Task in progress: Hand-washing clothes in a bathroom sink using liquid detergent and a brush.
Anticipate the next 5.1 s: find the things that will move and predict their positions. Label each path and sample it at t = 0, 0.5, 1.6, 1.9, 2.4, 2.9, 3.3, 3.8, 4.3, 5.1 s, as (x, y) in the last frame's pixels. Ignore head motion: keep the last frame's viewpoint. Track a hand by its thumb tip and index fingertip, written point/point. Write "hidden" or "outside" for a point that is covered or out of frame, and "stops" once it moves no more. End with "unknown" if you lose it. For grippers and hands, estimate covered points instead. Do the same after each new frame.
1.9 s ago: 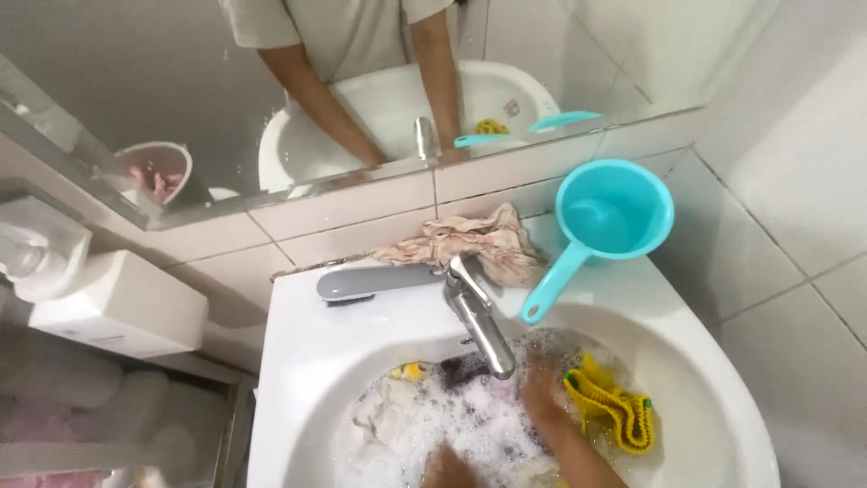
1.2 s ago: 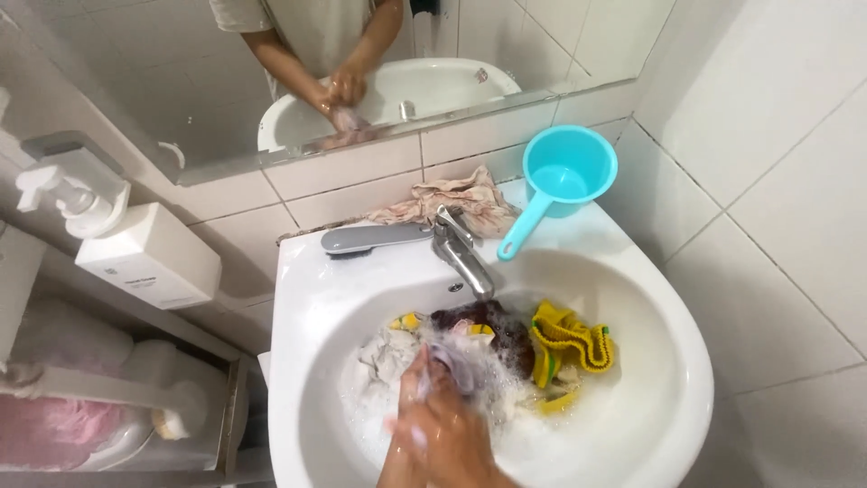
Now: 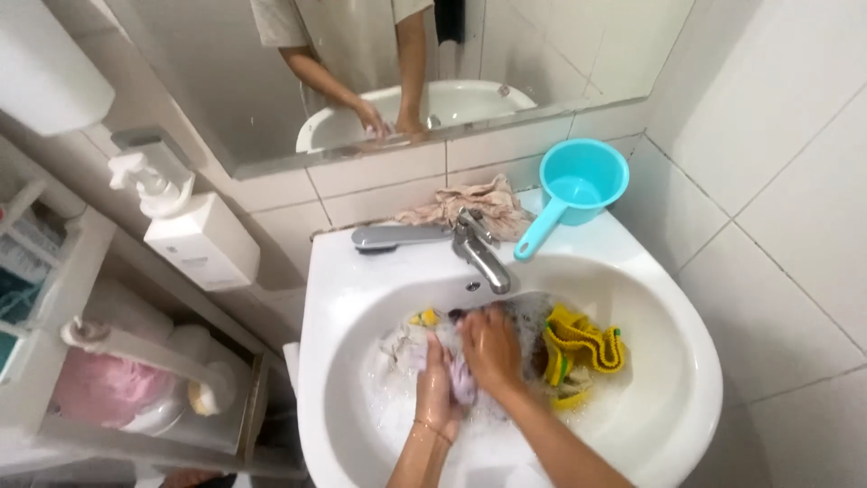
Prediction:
lavender garment: (459, 375) (506, 352) (531, 343) (473, 337) (449, 367) (451, 375) (457, 367) (461, 194) stops
left hand: (429, 336)/(458, 353) (404, 351)/(423, 353) (530, 369)/(525, 348) (510, 347)/(498, 318) (465, 337)/(445, 300) (486, 355)/(463, 357) (458, 362)/(461, 359) (375, 350)/(397, 366) (402, 358)/(409, 370) (489, 398)/(459, 345)
right hand: (461, 320)/(467, 335) (506, 320)/(516, 300) (558, 307)/(571, 303) (540, 353)/(528, 359) (495, 336)/(431, 339) (416, 421)/(420, 386) (429, 414)/(445, 373) (441, 232)/(465, 167) (524, 340)/(529, 335) (491, 342)/(495, 337)

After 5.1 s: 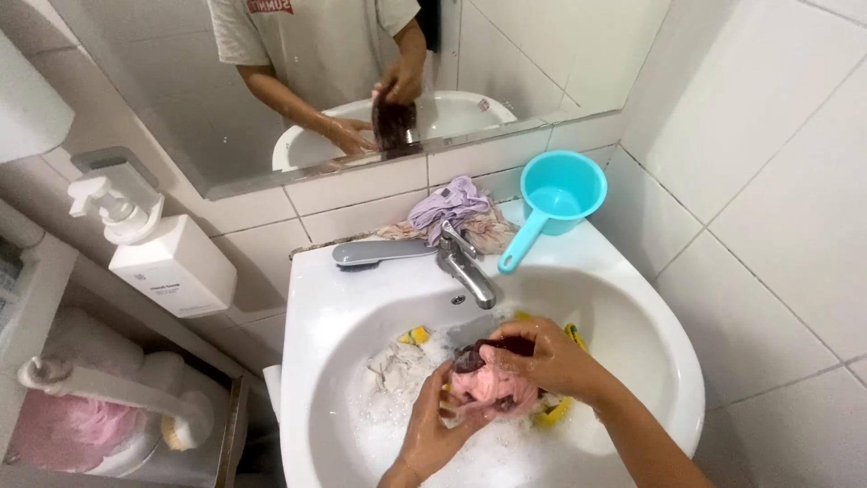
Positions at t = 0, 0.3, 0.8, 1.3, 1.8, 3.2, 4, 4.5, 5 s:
maroon underwear: (499, 357) (505, 363) (494, 366) (482, 400) (455, 421) (484, 413) (471, 356) (486, 319) (480, 336)
pink underwear: (490, 388) (479, 379) (378, 400) (378, 418) stops
left hand: (484, 415)/(451, 361) (448, 385)/(450, 359) (359, 375)/(369, 361) (466, 417)/(455, 395) (432, 466)/(429, 455) (473, 406)/(463, 403) (410, 351)/(420, 315) (416, 313)/(417, 287) (475, 370)/(467, 346)
right hand: (485, 358)/(489, 352) (500, 334)/(503, 344) (530, 304)/(526, 315) (487, 410)/(478, 383) (486, 384)/(471, 372) (487, 359)/(498, 343) (523, 353)/(519, 330) (547, 313)/(560, 308) (480, 371)/(484, 358)

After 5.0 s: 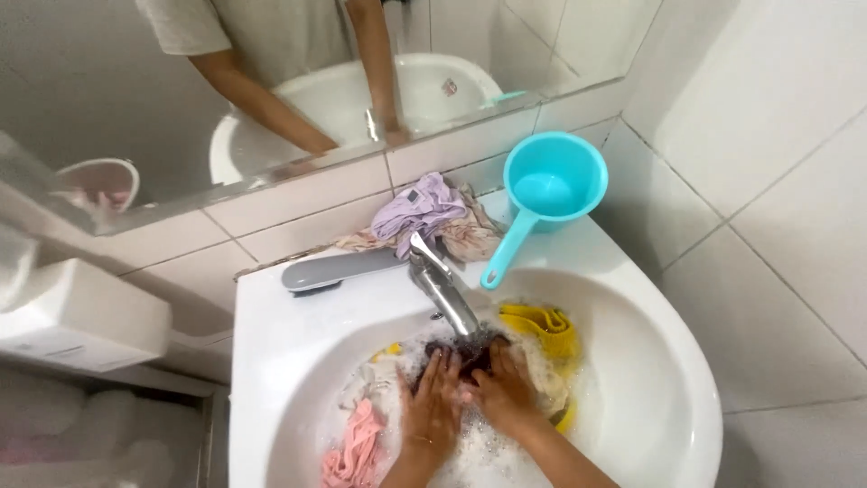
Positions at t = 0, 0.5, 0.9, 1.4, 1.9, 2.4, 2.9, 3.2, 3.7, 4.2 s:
maroon underwear: (467, 357) (449, 357) (451, 375) (413, 371) (376, 396) (389, 401) (434, 412) (403, 398) (428, 413) (442, 390)
left hand: (463, 395)/(454, 366) (445, 414)/(446, 391) (383, 402)/(397, 364) (460, 427)/(409, 350) (317, 341)/(267, 334) (405, 391)/(428, 404) (412, 392)/(445, 384) (399, 374)/(427, 387) (403, 390)/(436, 383) (379, 408)/(416, 398)
right hand: (469, 394)/(474, 375) (485, 394)/(489, 389) (501, 401)/(496, 356) (441, 450)/(408, 326) (415, 420)/(408, 429) (398, 448)/(412, 459) (440, 368)/(440, 366) (410, 422)/(419, 421) (441, 373)/(446, 387) (420, 385)/(420, 388)

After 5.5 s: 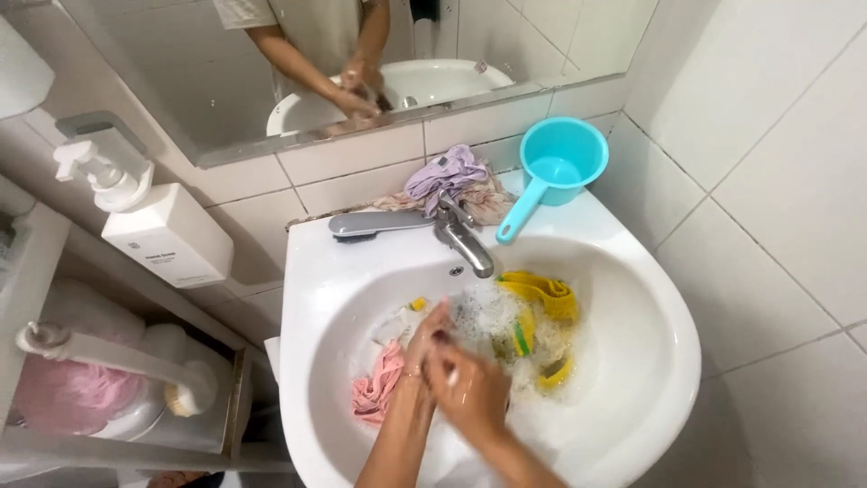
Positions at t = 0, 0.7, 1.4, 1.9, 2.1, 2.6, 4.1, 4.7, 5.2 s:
maroon underwear: (454, 352) (451, 183) (446, 164) stops
pink underwear: (378, 385) (383, 375) (404, 366) (466, 348) (472, 350) (475, 332) (476, 390) (462, 419) (472, 375)
left hand: (442, 307)/(443, 321) (385, 390)/(371, 381) (411, 356)/(409, 348) (416, 339)/(406, 349) (424, 361)/(417, 342) (402, 354)/(403, 350) (471, 386)/(462, 361) (421, 437)/(401, 435) (428, 389)/(418, 393)
right hand: (435, 350)/(440, 360) (420, 146)/(450, 152) (428, 392)/(423, 337) (524, 311)/(510, 322) (539, 304)/(525, 309) (485, 346)/(497, 294) (481, 362)/(471, 323) (521, 435)/(510, 408) (529, 380)/(537, 361)

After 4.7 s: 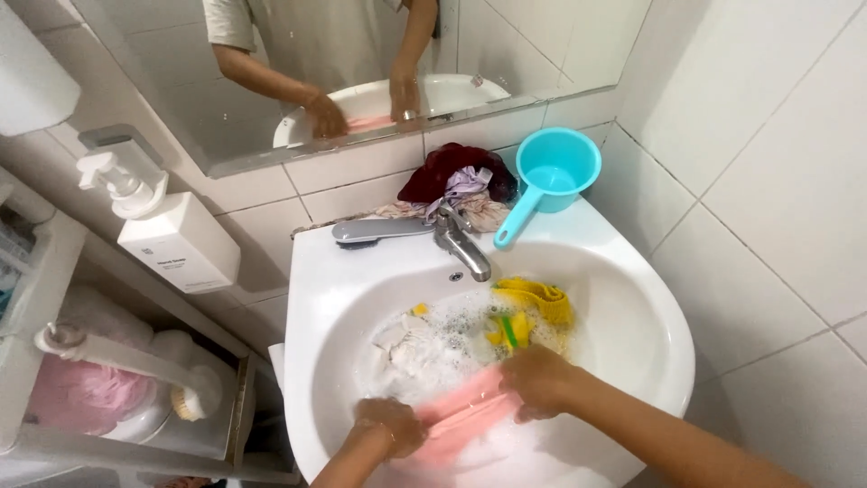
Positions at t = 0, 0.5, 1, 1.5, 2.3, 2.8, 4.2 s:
pink underwear: (465, 411) (474, 366) (479, 330) (463, 345) (471, 326) (469, 356) (425, 350)
left hand: (425, 429)/(405, 428) (431, 378)/(422, 383) (446, 340)/(440, 322) (452, 369)/(451, 341) (443, 307)/(453, 317) (451, 322)/(468, 326) (416, 321)/(430, 326)
right hand: (522, 428)/(512, 402) (529, 374)/(537, 356) (504, 338)/(513, 312) (469, 352)/(466, 339) (485, 296)/(476, 304) (434, 327)/(440, 322) (394, 365)/(407, 370)

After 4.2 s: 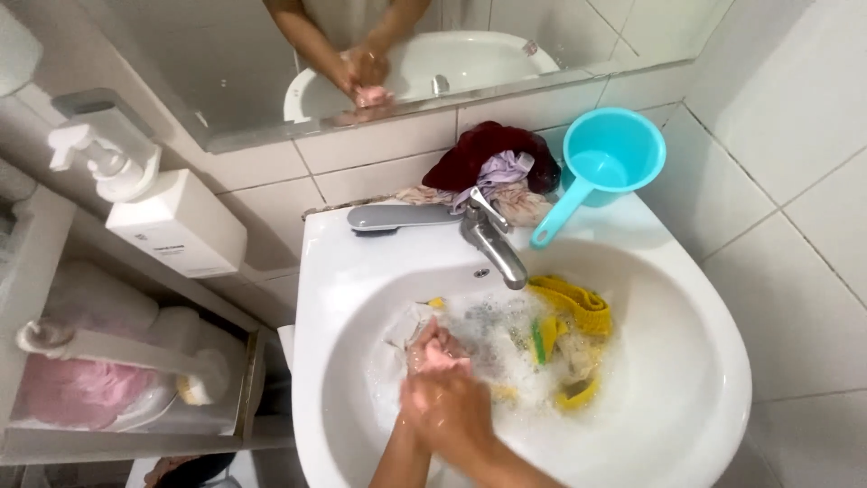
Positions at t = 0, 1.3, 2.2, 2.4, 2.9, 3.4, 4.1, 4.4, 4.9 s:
pink underwear: (442, 358) (461, 376) (464, 258) (481, 133) (486, 153) stops
white garment with yellow and green trim: (413, 328) (413, 328) (413, 328) (413, 328) (423, 334) (468, 347) (487, 382) (517, 376) (463, 369)
left hand: (433, 328)/(448, 335) (453, 354)/(486, 355) (388, 209)/(434, 209) (373, 155)/(387, 149) (436, 359)/(420, 330) (416, 359)/(411, 348) (476, 430)/(466, 419) (481, 400)/(474, 393) (369, 333)/(366, 346)
right hand: (408, 385)/(422, 392) (437, 383)/(451, 373) (509, 230)/(499, 241) (549, 99)/(556, 103) (484, 403)/(487, 386) (562, 319)/(553, 330) (490, 339)/(501, 363) (514, 332)/(528, 347) (551, 366)/(541, 338)

